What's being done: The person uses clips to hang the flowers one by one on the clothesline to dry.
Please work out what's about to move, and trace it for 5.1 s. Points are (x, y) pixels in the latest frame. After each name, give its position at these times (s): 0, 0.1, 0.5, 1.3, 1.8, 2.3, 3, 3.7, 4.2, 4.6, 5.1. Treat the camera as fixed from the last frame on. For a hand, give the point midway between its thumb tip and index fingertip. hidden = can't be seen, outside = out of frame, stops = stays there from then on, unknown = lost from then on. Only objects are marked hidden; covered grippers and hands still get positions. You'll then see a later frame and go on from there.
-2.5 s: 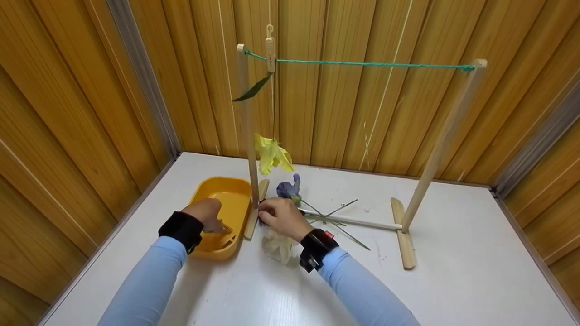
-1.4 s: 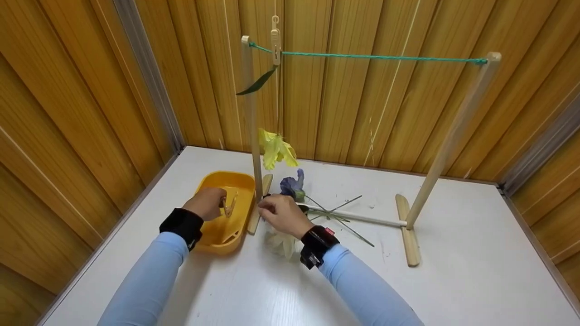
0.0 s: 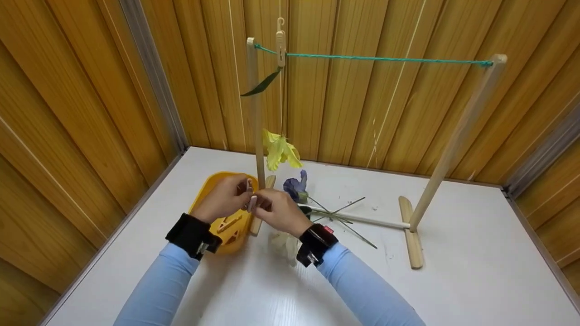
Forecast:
pink clothes clip: (251, 195) (258, 195) (281, 194) (308, 215) (309, 223) (310, 224) (304, 216) (300, 212) (299, 211) stops
white flower with stem: (285, 245) (285, 245) (285, 245) (285, 245) (285, 245) (285, 245) (285, 245) (285, 245) (296, 242) stops
left hand: (257, 197) (265, 196) (287, 197) (316, 222) (316, 229) (319, 232) (313, 224) (310, 219) (308, 217) (306, 217) (304, 215)
right hand: (257, 208) (263, 206) (287, 209) (314, 226) (318, 235) (319, 236) (334, 234) (332, 224) (322, 224) (322, 224) (338, 216)

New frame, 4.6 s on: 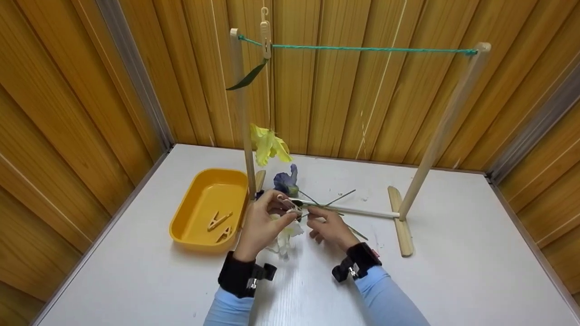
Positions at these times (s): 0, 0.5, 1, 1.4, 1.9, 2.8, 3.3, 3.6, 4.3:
white flower with stem: (289, 236) (292, 236) (340, 244) (356, 241) (404, 223) (385, 245) (385, 249) (384, 250) (398, 245)
right hand: (313, 218) (329, 208) (353, 206) (363, 209) (363, 215) (343, 246) (338, 247) (334, 247) (344, 231)

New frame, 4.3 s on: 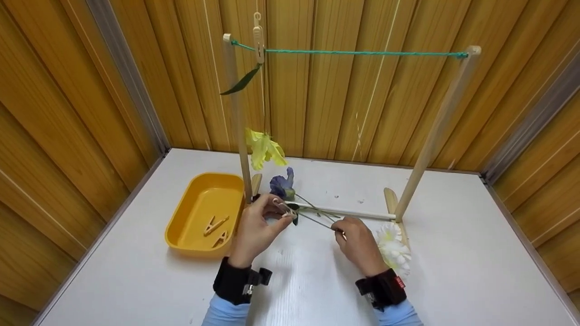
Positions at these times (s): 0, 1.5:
pink clothes clip: (285, 209) (296, 136)
white flower with stem: (392, 248) (347, 219)
left hand: (295, 215) (307, 146)
right hand: (340, 234) (342, 178)

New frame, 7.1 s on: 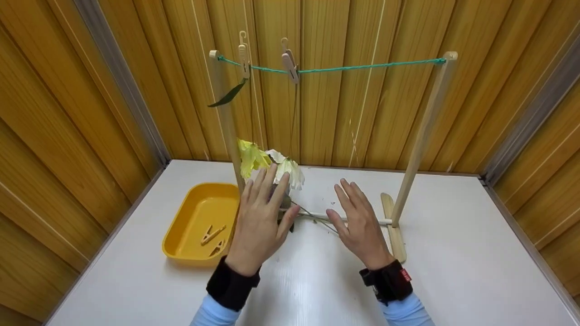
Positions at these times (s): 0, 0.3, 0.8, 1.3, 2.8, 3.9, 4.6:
beige clothes clip: (213, 235) (213, 235) (213, 235) (213, 235) hidden (222, 225) (231, 200)
left hand: (298, 193) (295, 213) (287, 215) (262, 215) (225, 224) (222, 231) (234, 211)
right hand: (337, 202) (334, 214) (323, 222) (299, 226) (249, 213) (251, 219) (271, 213)

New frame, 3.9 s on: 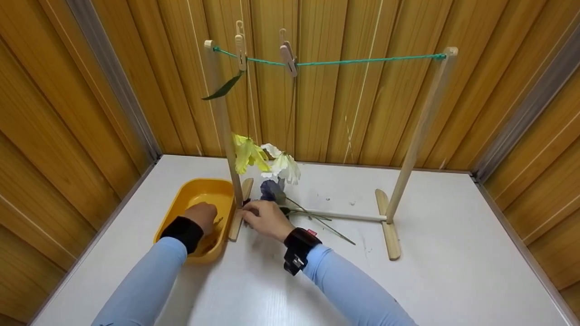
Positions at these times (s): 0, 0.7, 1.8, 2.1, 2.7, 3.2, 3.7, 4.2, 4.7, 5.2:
beige clothes clip: (217, 222) (226, 196) (286, 210) (290, 214) (293, 218) (293, 221) (294, 222) (291, 220) stops
left hand: (215, 227) (229, 207) (297, 219) (302, 224) (300, 216) (300, 224) stops
right hand: (246, 216) (266, 210) (292, 220) (298, 225) (302, 229) (301, 230) (306, 229) (331, 225) (340, 236) (343, 239)

